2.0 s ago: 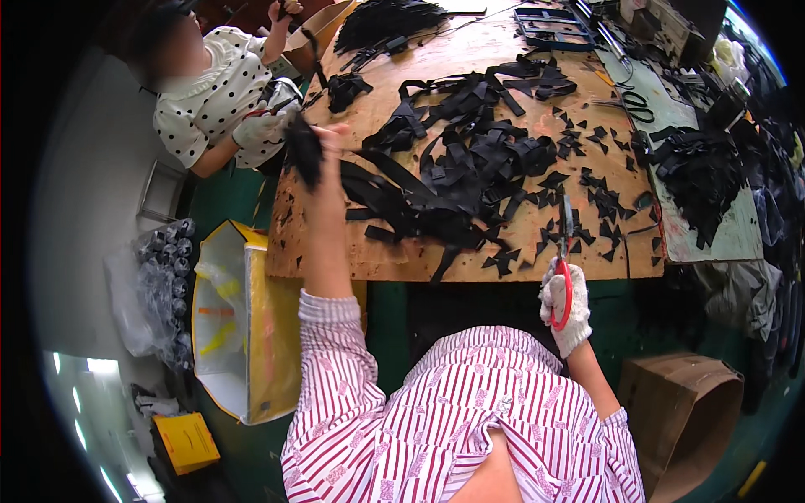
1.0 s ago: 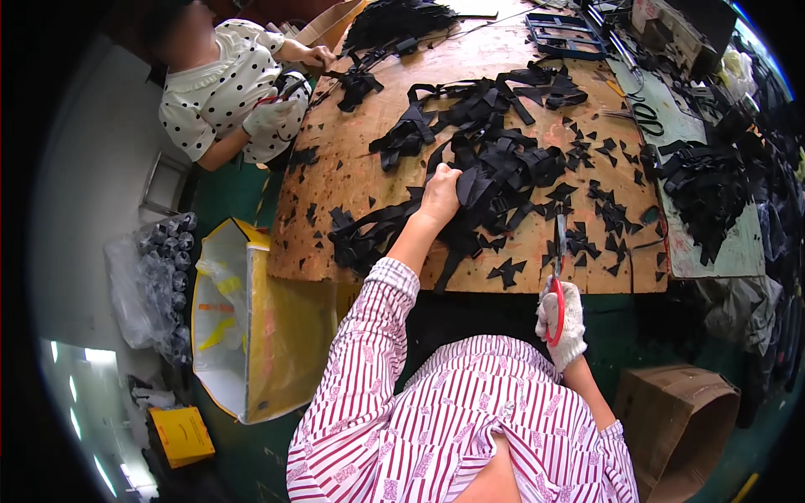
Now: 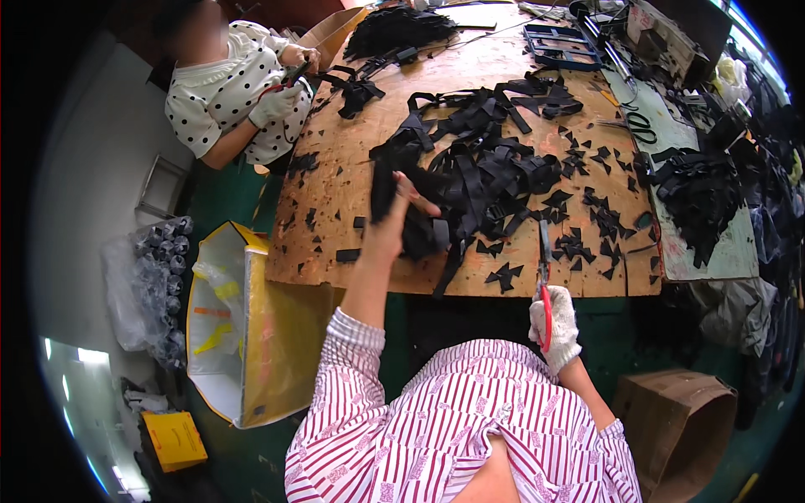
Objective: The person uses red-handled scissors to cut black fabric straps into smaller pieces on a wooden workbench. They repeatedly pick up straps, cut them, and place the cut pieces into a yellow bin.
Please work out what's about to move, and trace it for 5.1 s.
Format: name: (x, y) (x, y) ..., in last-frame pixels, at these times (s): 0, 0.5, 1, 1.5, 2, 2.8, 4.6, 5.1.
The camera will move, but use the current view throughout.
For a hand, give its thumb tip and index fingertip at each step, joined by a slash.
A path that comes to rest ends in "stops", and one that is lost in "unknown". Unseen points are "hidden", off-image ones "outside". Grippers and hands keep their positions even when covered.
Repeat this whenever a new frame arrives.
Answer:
red-handled scissors: (545, 287) (522, 289) (519, 287) (522, 283) (521, 289) (517, 289) (549, 279) (552, 283)
bundle of black fabric straps: (400, 207) (448, 237) (465, 245) (468, 252) (470, 257) (469, 257) (428, 245) (330, 196)
left hand: (403, 176)/(409, 184) (472, 245)/(474, 218) (487, 237)/(489, 234) (490, 248)/(490, 241) (489, 255)/(488, 241) (481, 249)/(487, 243) (455, 258)/(456, 226) (313, 150)/(316, 144)
right hand: (531, 304)/(541, 296) (510, 321)/(530, 295) (508, 318)/(526, 297) (509, 314)/(527, 297) (510, 314)/(522, 299) (507, 313)/(517, 304) (552, 290)/(536, 290) (550, 291)/(540, 290)

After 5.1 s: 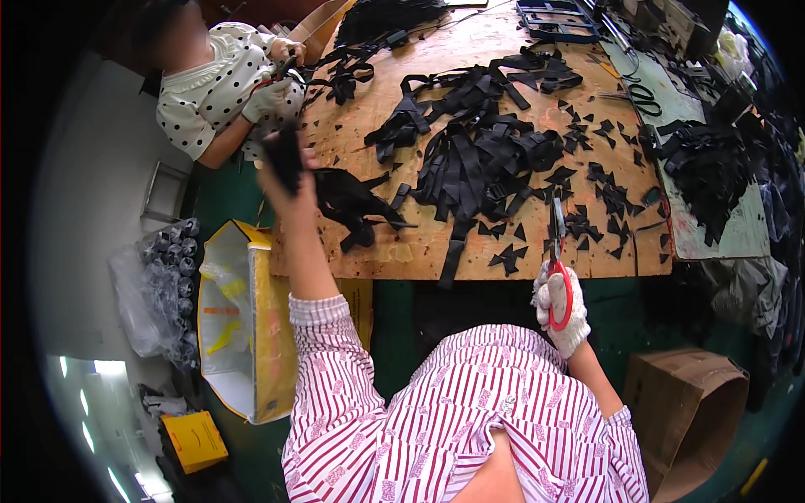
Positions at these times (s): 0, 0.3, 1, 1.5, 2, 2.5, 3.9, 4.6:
red-handled scissors: (557, 264) (552, 265) (549, 265) (534, 256) (526, 254) (522, 258) (552, 250) (557, 257)
bundle of black fabric straps: (321, 189) (401, 199) (384, 158) (436, 198) (455, 215) (461, 221) (460, 234) (433, 191)
left hand: (300, 144)/(302, 137) (442, 183)/(456, 168) (401, 147)/(400, 122) (468, 192)/(468, 199) (485, 215)/(482, 209) (481, 227)/(476, 206) (475, 240)/(474, 223) (440, 175)/(454, 159)
right hand: (556, 273)/(546, 272) (550, 274)/(542, 274) (546, 274)/(542, 276) (519, 286)/(536, 269) (517, 285)/(537, 261) (508, 286)/(526, 270) (541, 263)/(542, 260) (550, 269)/(550, 270)

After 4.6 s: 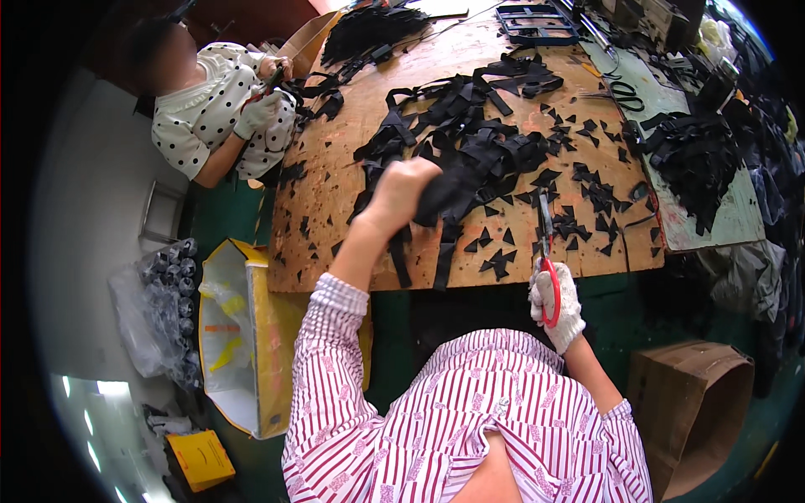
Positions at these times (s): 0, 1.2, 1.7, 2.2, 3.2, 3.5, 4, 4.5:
red-handled scissors: (547, 259) (544, 261) (525, 254) (525, 251) (523, 259) (525, 261) (527, 258) (531, 264)
bundle of black fabric straps: (421, 201) (413, 185) (433, 205) (453, 220) (454, 227) (455, 229) (461, 233) (466, 233)
left hand: (427, 185)/(440, 168) (442, 175)/(443, 168) (469, 200)/(464, 194) (489, 214)/(484, 207) (489, 222)/(485, 226) (475, 229)/(485, 221) (482, 232)/(494, 218) (499, 228)/(494, 235)
right hand: (540, 271)/(541, 272) (532, 279)/(538, 275) (514, 286)/(534, 264) (516, 281)/(538, 257) (520, 288)/(520, 274) stops

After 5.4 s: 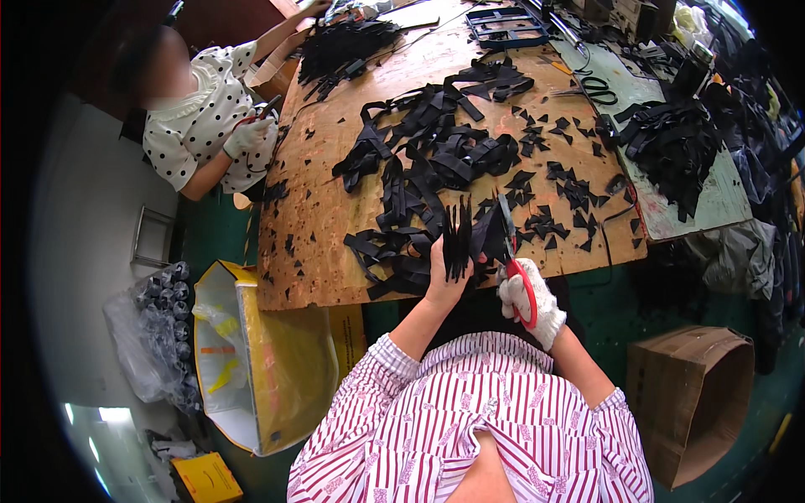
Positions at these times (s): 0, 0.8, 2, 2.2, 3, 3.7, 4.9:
red-handled scissors: (514, 259) (533, 243) (590, 259) (613, 257) (663, 287) (657, 293) (580, 274)
bundle of black fabric straps: (450, 244) (454, 253) (347, 155) (389, 135) (672, 77) (668, 155) (664, 145)
left hand: (475, 245)/(473, 234) (469, 251)/(476, 243) (329, 91)/(338, 79) (352, 67)/(362, 61) (679, 51)/(666, 44) (695, 115)/(690, 97) (404, 212)/(389, 202)
right hand: (505, 279)/(506, 275) (510, 266)/(525, 255) (566, 271)/(579, 266) (586, 267)/(598, 267) (643, 284)/(650, 291) (640, 289)/(648, 294) (556, 294)/(574, 280)

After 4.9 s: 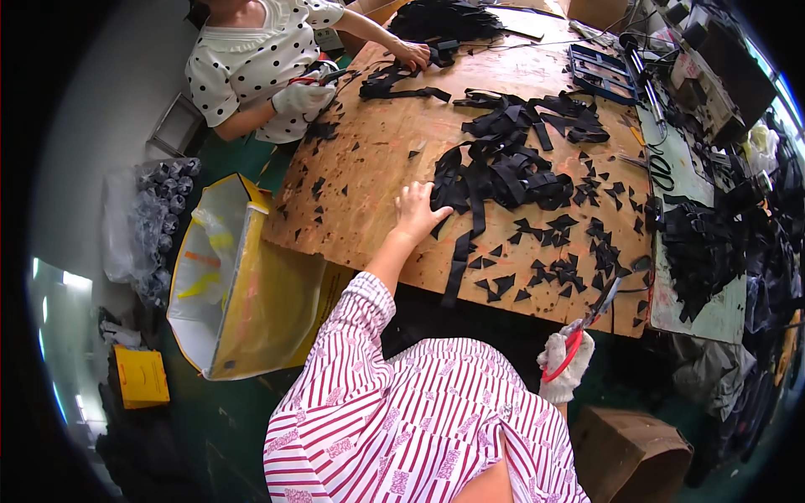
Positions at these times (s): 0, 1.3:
red-handled scissors: (580, 329) (552, 326)
folded black fabric strap: (444, 191) (417, 167)
left hand: (441, 203)/(431, 188) (393, 192)/(411, 180)
right hand: (553, 338)/(572, 332) (531, 336)/(547, 331)

